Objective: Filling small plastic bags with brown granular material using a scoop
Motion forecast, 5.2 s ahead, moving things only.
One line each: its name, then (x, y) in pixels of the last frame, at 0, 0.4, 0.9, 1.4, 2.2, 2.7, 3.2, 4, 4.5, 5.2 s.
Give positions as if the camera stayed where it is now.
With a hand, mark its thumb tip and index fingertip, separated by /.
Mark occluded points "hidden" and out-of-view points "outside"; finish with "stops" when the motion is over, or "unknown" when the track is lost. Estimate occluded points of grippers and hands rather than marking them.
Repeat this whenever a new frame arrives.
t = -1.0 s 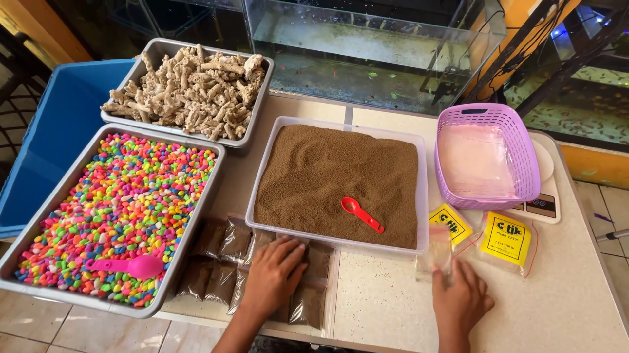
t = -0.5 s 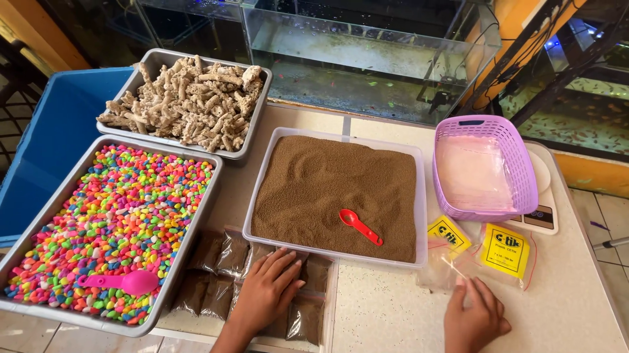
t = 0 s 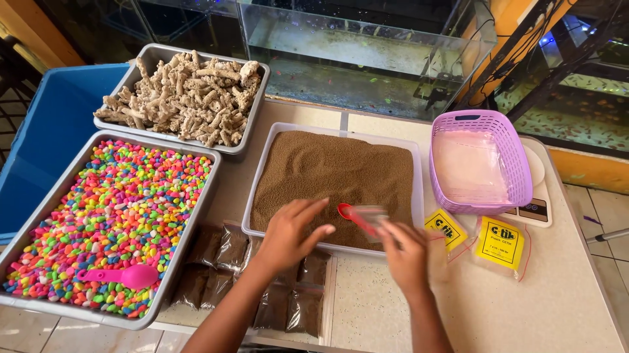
small clear plastic bag: (370, 216) (333, 217) (338, 213) (329, 204) (336, 211) (329, 215) (332, 207) (327, 203) (319, 214) (320, 214)
left hand: (333, 230)/(327, 199) (321, 212)/(323, 214) (324, 219)/(322, 216) (325, 229)/(322, 228) (324, 228)/(322, 224) (318, 220)/(311, 224) (322, 222)/(315, 223) (322, 217)/(318, 211) (310, 207)/(302, 181) (300, 200)/(304, 190)
right hand: (381, 230)/(378, 220) (350, 222)/(353, 202) (344, 224)/(354, 227) (316, 227)/(326, 225) (330, 224)/(329, 225) (339, 221)/(338, 223) (336, 218)/(335, 221) (334, 218)/(330, 208) (335, 225)/(334, 211) (340, 225)/(332, 216)

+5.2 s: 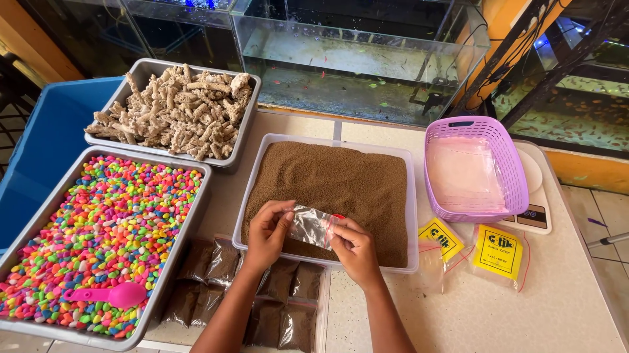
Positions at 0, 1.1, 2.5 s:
small clear plastic bag: (312, 226) (319, 238) (303, 226)
left hand: (291, 212)/(295, 203) (323, 259)/(326, 221) (315, 245)/(306, 207)
right hand: (332, 237)/(324, 228) (317, 245)/(319, 225) (352, 227)/(357, 221)

